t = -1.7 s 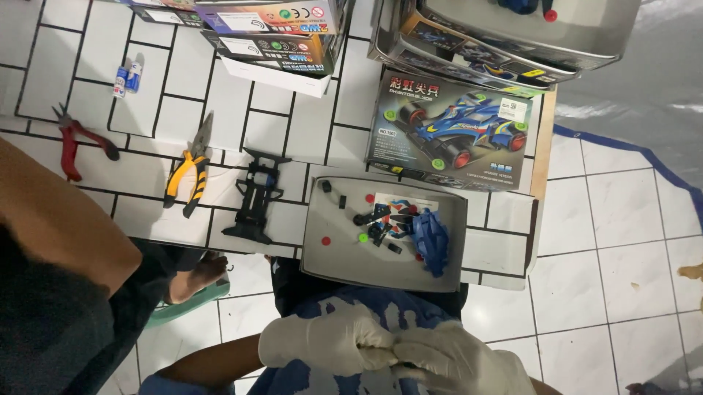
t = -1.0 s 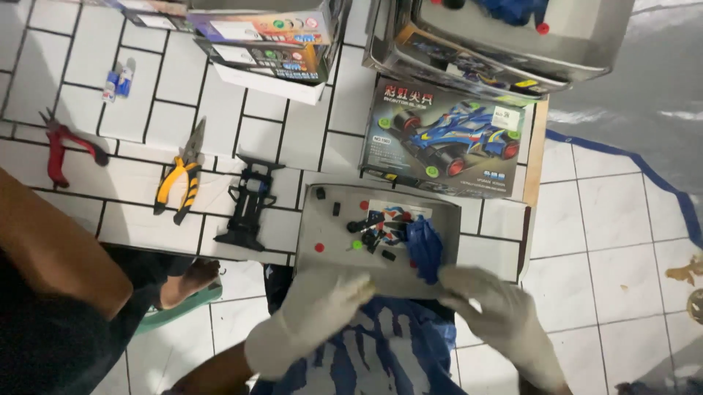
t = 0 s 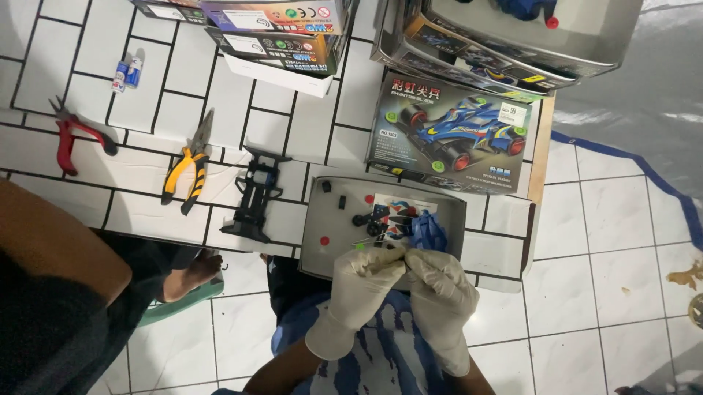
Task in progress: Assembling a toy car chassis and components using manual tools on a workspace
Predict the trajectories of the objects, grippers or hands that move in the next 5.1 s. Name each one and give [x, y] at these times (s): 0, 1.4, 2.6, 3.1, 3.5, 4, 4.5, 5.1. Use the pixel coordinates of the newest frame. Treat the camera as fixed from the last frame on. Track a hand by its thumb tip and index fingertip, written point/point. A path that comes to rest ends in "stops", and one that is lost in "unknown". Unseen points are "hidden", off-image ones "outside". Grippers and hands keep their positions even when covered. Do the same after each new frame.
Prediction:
black toy car chassis: [256, 194] [256, 194] [256, 194] [256, 194] [261, 189] [311, 204] [386, 230] [372, 234]
small silver motor: hidden hidden hidden hidden hidden [331, 195] [412, 234] [398, 235]
small black tire: hidden [400, 257] [398, 284] [365, 247] [358, 268] hidden hidden hidden
left hand: [407, 267]/[404, 251] [402, 259]/[399, 248] [391, 286]/[378, 292] [373, 249]/[374, 226] [284, 198]/[249, 180] [319, 205]/[280, 177] [363, 239]/[314, 187] [354, 239]/[356, 254]
right hand: [400, 265]/[410, 260] [390, 257]/[395, 244] [402, 282]/[402, 276] [424, 260]/[418, 256] [420, 267]/[399, 254] [400, 242]/[410, 205] [421, 222]/[417, 225] [398, 246]/[400, 216]

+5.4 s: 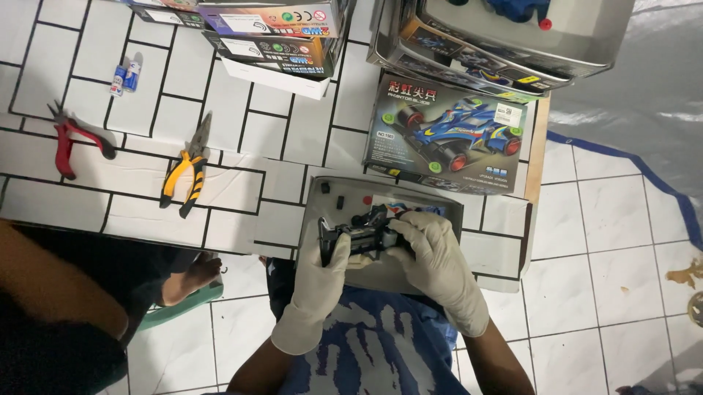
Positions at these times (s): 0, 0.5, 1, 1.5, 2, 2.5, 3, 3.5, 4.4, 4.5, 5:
black toy car chassis: [366, 236] [364, 233] [344, 229] [363, 245] [353, 242] [354, 248] [351, 241] [355, 248] [344, 245] [322, 230] [272, 200]
small silver motor: [389, 237] hidden hidden hidden hidden hidden hidden hidden hidden hidden [376, 255]
left hand: [346, 238]/[347, 229] [344, 225]/[346, 261] [319, 225]/[308, 257] [344, 238]/[331, 273] [331, 232]/[315, 264] [344, 238]/[323, 269] [330, 231]/[313, 266] [339, 239]/[321, 274] [327, 238]/[317, 270] [314, 223]/[305, 251] [254, 206]/[251, 218]
right hand: [386, 249]/[393, 221] [383, 241]/[388, 237] [388, 261]/[394, 253] [392, 244]/[377, 242] [390, 249]/[376, 248] [359, 272]/[365, 266] [381, 275]/[384, 258] [389, 265]/[372, 258] [386, 260]/[386, 257] [405, 257]/[406, 250] [370, 264]/[378, 246]

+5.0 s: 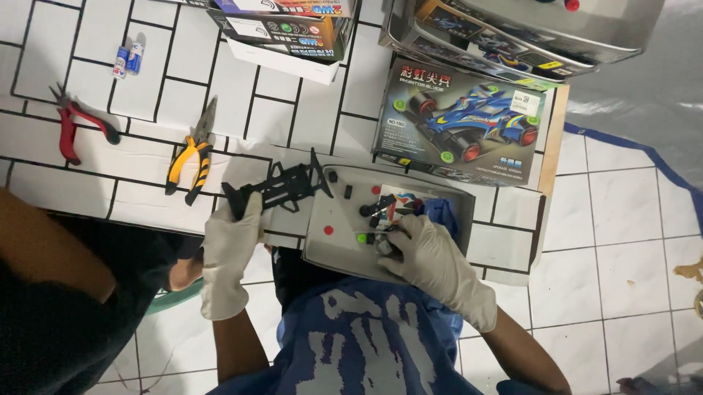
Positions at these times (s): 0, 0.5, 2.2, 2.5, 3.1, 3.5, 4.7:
black toy car chassis: [279, 189] [320, 222] [388, 227] stops
yellow-handled pliers: [193, 153] [193, 153] [291, 201] [426, 226] [471, 224] [459, 233] [427, 251]
small silver motor: [384, 247] [452, 213] [418, 228] [413, 226] [404, 222] [398, 220] [385, 232]
left hand: [261, 195]/[257, 206] [277, 214]/[281, 217] [264, 222]/[292, 198] [406, 269]/[416, 219] [419, 241]/[432, 222] [410, 232]/[391, 195] [392, 239]/[394, 218]
right hand: [378, 256]/[387, 238] [444, 218]/[448, 202] [423, 235]/[425, 234] [421, 241]/[420, 238] [447, 229]/[434, 233] [432, 237]/[423, 227] [449, 269]/[433, 242]

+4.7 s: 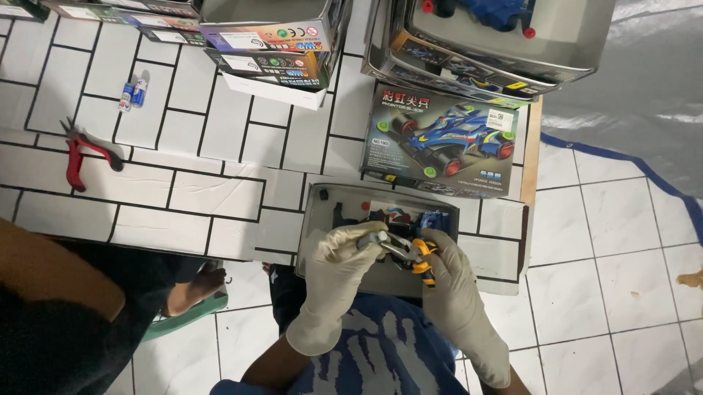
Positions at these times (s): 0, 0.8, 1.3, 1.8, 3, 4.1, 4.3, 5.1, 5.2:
black toy car chassis: [362, 224] [362, 224] [362, 224] [362, 224] [362, 224] [362, 224] [362, 224] [383, 220] [381, 224]
yellow-handled pliers: [413, 257] [397, 272] [395, 304] [395, 293] [458, 255] [217, 183] [210, 178] [204, 189] [204, 189]
small silver motor: [371, 239] [365, 247] [355, 273] [363, 251] hidden [336, 240] [336, 240] hidden hidden
grey cardboard box tray of parts: [378, 239] [378, 239] [378, 239] [378, 239] [378, 239] [368, 224] [366, 227] [387, 229] [386, 230]
left hand: [378, 246]/[379, 226] [378, 254]/[366, 237] [359, 276]/[356, 264] [378, 256]/[371, 245] [338, 239]/[341, 236] [225, 190]/[198, 192] [212, 176]/[187, 175] [369, 233]/[373, 205] [369, 238]/[366, 218]
right hand: [438, 276]/[420, 249] [424, 310]/[397, 275] [409, 340]/[396, 311] [397, 326]/[387, 305] [456, 286]/[438, 258] [429, 238]/[427, 225] [442, 235]/[442, 223] [419, 247]/[433, 232] [418, 247]/[431, 233]

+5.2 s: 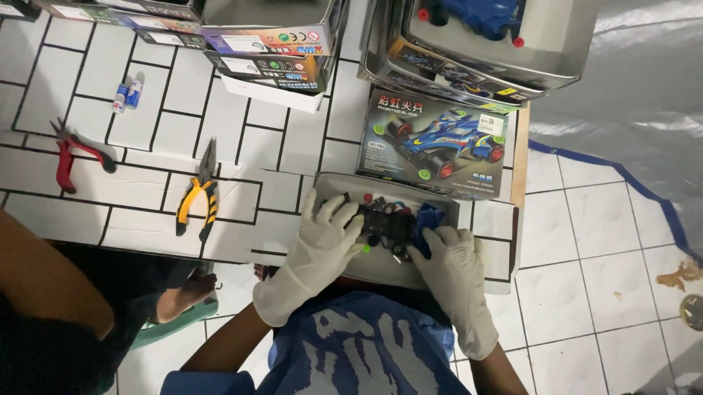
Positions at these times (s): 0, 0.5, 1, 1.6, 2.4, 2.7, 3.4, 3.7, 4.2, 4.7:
black toy car chassis: [379, 225] [355, 244] stops
left hand: [364, 240]/[361, 220] [318, 181]/[320, 165] [310, 180]/[319, 167] [306, 182]/[321, 169] [314, 182]/[327, 175] [314, 181]/[326, 172] [320, 184]/[328, 176] [323, 193]/[322, 193] [304, 189]/[308, 177] [288, 194]/[294, 206]
right hand: [412, 249]/[424, 235] [439, 208]/[436, 193] [436, 209]/[435, 200] [435, 198]/[436, 195] [425, 203]/[428, 202] [425, 202]/[424, 199] [443, 188]/[445, 182] [433, 188]/[434, 178] [459, 233]/[451, 230] [456, 235]/[445, 224]

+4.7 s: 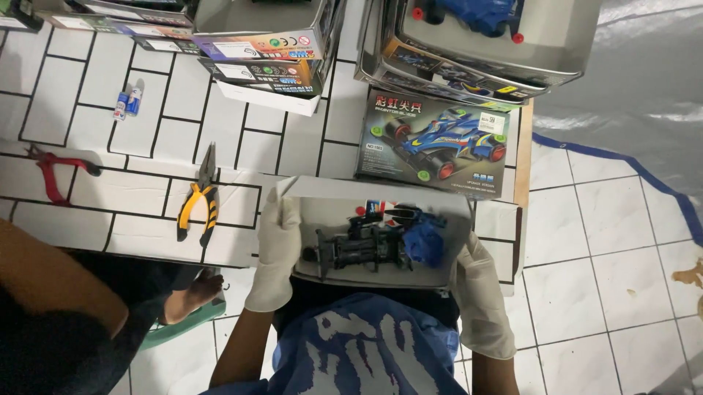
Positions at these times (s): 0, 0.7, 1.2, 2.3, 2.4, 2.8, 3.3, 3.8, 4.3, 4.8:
grey cardboard box tray of parts: [371, 234] [352, 221] [297, 222] [405, 225] [405, 225] [405, 225] [405, 225] [405, 225] hidden hidden
Mars Adventurer box lid: [384, 241] [388, 270] [483, 247] [343, 243] [311, 289] [364, 315] [378, 265] [366, 234] [377, 230] [379, 232]
left hand: [287, 199]/[294, 210] [266, 176]/[275, 164] [252, 187]/[250, 173] [275, 227]/[274, 198] [259, 226]/[265, 194] [381, 250]/[398, 214] [317, 283]/[298, 260] [313, 233]/[287, 227] [319, 274]/[294, 230] [311, 268]/[294, 242]
right hand: [458, 236]/[447, 226] [467, 238]/[458, 225] [567, 251]/[551, 233] [454, 300]/[460, 311] [438, 354]/[430, 328] [424, 286]/[414, 247] [449, 265]/[461, 236] [429, 225]/[442, 212] [440, 220]/[447, 213] [442, 225]/[443, 223]

